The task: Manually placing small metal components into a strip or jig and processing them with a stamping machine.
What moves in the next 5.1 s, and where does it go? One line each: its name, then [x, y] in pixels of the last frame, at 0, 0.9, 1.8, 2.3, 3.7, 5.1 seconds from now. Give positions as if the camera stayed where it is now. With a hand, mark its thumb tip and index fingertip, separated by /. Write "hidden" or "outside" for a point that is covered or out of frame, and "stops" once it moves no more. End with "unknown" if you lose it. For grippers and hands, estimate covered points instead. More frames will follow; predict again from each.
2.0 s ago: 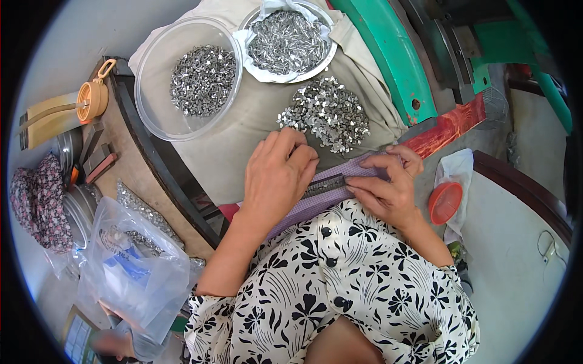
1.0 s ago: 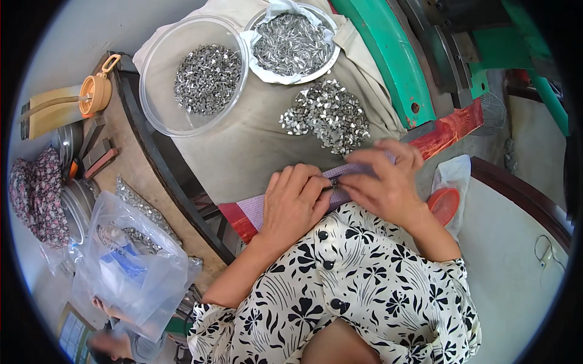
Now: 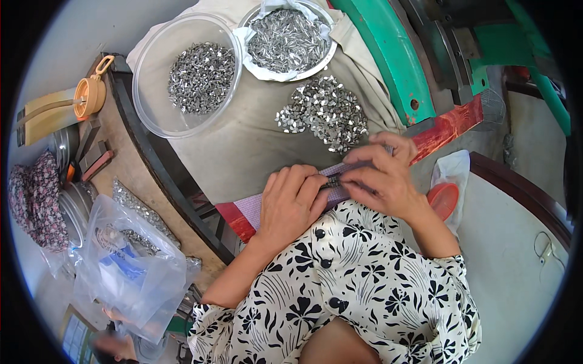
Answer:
slotted dark metal jig strip: [332, 182] [327, 182] [305, 190] [301, 190] [306, 168] [303, 169]
left hand: [323, 193]/[320, 184] [321, 195]/[318, 185] [293, 206]/[282, 189] [284, 208]/[278, 193] [287, 181]/[280, 160] [289, 29]/[285, 26]
right hand: [348, 185]/[348, 179] [345, 186]/[344, 183] [334, 194]/[332, 190] [330, 194]/[325, 183] [271, 45]/[274, 37] [299, 20]/[292, 29]

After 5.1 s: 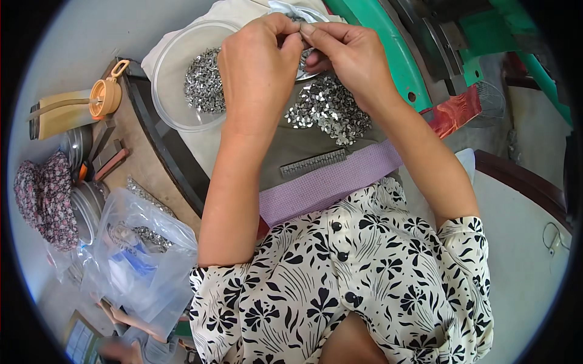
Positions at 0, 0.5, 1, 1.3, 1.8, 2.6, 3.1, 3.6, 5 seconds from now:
slotted dark metal jig strip: [313, 163] [313, 163] [313, 163] [313, 163] [313, 163] [290, 174] [289, 176] [284, 177] [289, 169]
left hand: [293, 33]/[289, 31] [290, 46]/[288, 41] [290, 48]/[285, 46] [293, 57]/[287, 53] [283, 166]/[281, 154] [288, 187]/[279, 174] [285, 187]/[281, 177] stops
right hand: [302, 25]/[295, 34] [297, 34]/[292, 41] [294, 35]/[293, 44] [299, 37]/[298, 46] [304, 144]/[304, 138] [290, 170]/[292, 161] [289, 173]/[289, 161] [286, 173]/[289, 162] [306, 166]/[310, 154]

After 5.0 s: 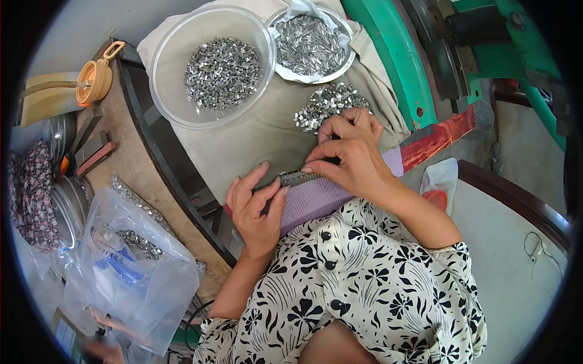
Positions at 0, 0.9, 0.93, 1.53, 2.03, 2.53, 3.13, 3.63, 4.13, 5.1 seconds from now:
slotted dark metal jig strip: [297, 177] [303, 176] [303, 176] [317, 183] stops
left hand: [283, 193]/[277, 185] [286, 191]/[276, 182] [286, 192]/[276, 182] [293, 200]/[283, 189] [276, 194]/[270, 186] [281, 185]/[279, 175] [280, 177]/[276, 170] [278, 172]/[273, 169] [305, 146]/[310, 152] [298, 166]/[296, 160]
right hand: [308, 173]/[313, 161] [324, 168]/[328, 157] [325, 168]/[328, 157] [347, 172]/[349, 163] [289, 175]/[290, 168] [325, 155]/[325, 151] [323, 180]/[324, 170] [315, 165]/[315, 158] [320, 152]/[315, 142] [340, 175]/[341, 166]

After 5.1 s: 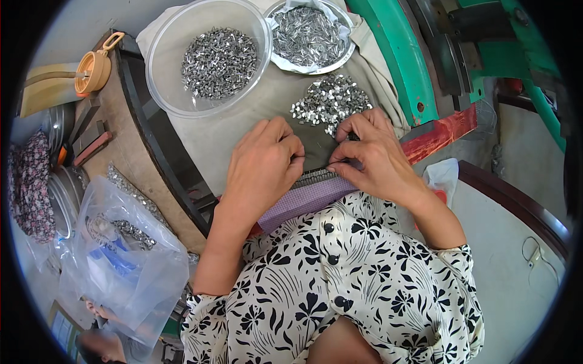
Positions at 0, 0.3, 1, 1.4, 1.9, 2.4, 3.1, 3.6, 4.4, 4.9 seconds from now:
slotted dark metal jig strip: [315, 177] [315, 177] [315, 177] [315, 177] [315, 177] [310, 179] [316, 177] [317, 177] [301, 167] [306, 165]
right hand: [338, 168]/[339, 160] [342, 168]/[342, 160] [347, 151]/[347, 145] [349, 167]/[349, 158] [322, 144]/[323, 135] [319, 147]/[320, 141] [352, 164]/[353, 161] [355, 182]/[353, 164] [345, 172]/[348, 164] [356, 175]/[362, 169]

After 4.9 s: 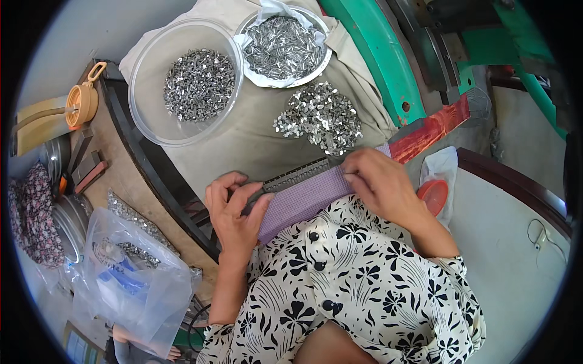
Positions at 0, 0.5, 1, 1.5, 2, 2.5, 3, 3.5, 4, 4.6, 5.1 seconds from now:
slotted dark metal jig strip: [296, 176] [310, 177] stops
flat grey metal cover bar: [406, 132] [406, 132] [406, 132] [406, 133] [367, 167] [348, 147] [348, 140] [349, 140] [354, 140] [355, 141] [355, 145]
left hand: [267, 199]/[257, 186] [278, 199]/[270, 185] unknown
right hand: [347, 180]/[351, 174] [360, 159]/[358, 151] [342, 167]/[339, 159] [413, 145]/[415, 126] [379, 177]/[382, 159] [358, 156]/[360, 140] [364, 150]/[366, 133] [364, 150]/[366, 134] [366, 150]/[370, 135] stops

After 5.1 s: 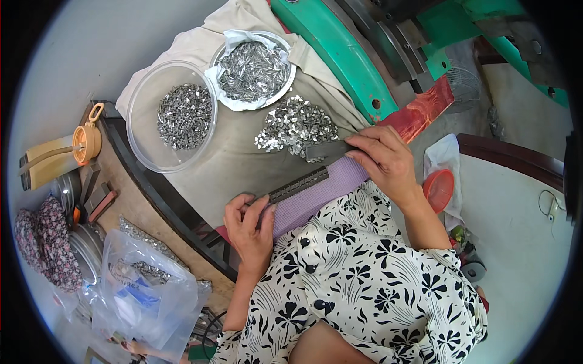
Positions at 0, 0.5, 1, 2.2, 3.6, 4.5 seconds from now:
slotted dark metal jig strip: [298, 186] [293, 192] [294, 190] [296, 186] [427, 81] [412, 64]
flat grey metal cover bar: [329, 149] [292, 188] [292, 187] [295, 182] [427, 79] [411, 62]
left hand: [270, 210]/[263, 198] [264, 204]/[256, 205] [273, 205]/[265, 208] [270, 207]/[267, 195] [405, 97]/[405, 83] [399, 80]/[409, 60]
right hand: [350, 156]/[350, 140] [319, 189]/[311, 176] [321, 190]/[314, 173] [322, 185]/[318, 171] [422, 95]/[427, 86] [425, 50]/[417, 39]

